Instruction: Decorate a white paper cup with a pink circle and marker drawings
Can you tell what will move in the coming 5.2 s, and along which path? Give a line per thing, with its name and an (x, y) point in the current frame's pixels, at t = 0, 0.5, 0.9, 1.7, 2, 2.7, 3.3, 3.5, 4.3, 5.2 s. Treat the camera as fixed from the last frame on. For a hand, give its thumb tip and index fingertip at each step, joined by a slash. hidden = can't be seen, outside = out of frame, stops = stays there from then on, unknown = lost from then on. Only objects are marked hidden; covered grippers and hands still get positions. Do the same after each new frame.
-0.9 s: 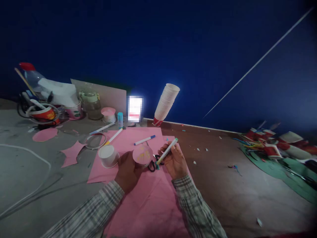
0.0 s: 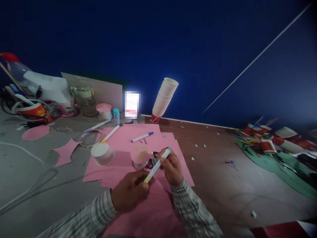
white marker with green end: (158, 165) (157, 165) (164, 171) (164, 182) (169, 176) (169, 152) (156, 158) (159, 158) (171, 155) (156, 165)
white paper cup with pink circle and drawings: (140, 157) (140, 157) (140, 157) (140, 157) (140, 157) (140, 157) (139, 155) (140, 152) (135, 150) (135, 149)
yellowish marker cap: (148, 179) hidden hidden hidden hidden hidden hidden (132, 164) hidden hidden
left hand: (151, 180)/(149, 186) (150, 176)/(150, 182) (151, 183)/(146, 191) (148, 189)/(153, 192) (153, 184)/(150, 194) (131, 173)/(132, 181) (140, 164)/(137, 155) (143, 164)/(139, 155) (144, 158)/(139, 150) (142, 158)/(140, 151)
right hand: (160, 156)/(161, 159) (146, 172)/(147, 177) (155, 179)/(148, 181) (153, 189)/(145, 184) (165, 175)/(155, 178) (160, 148)/(164, 147) (150, 159)/(149, 151) (149, 156)/(151, 151) (164, 149)/(162, 144) (149, 159)/(144, 154)

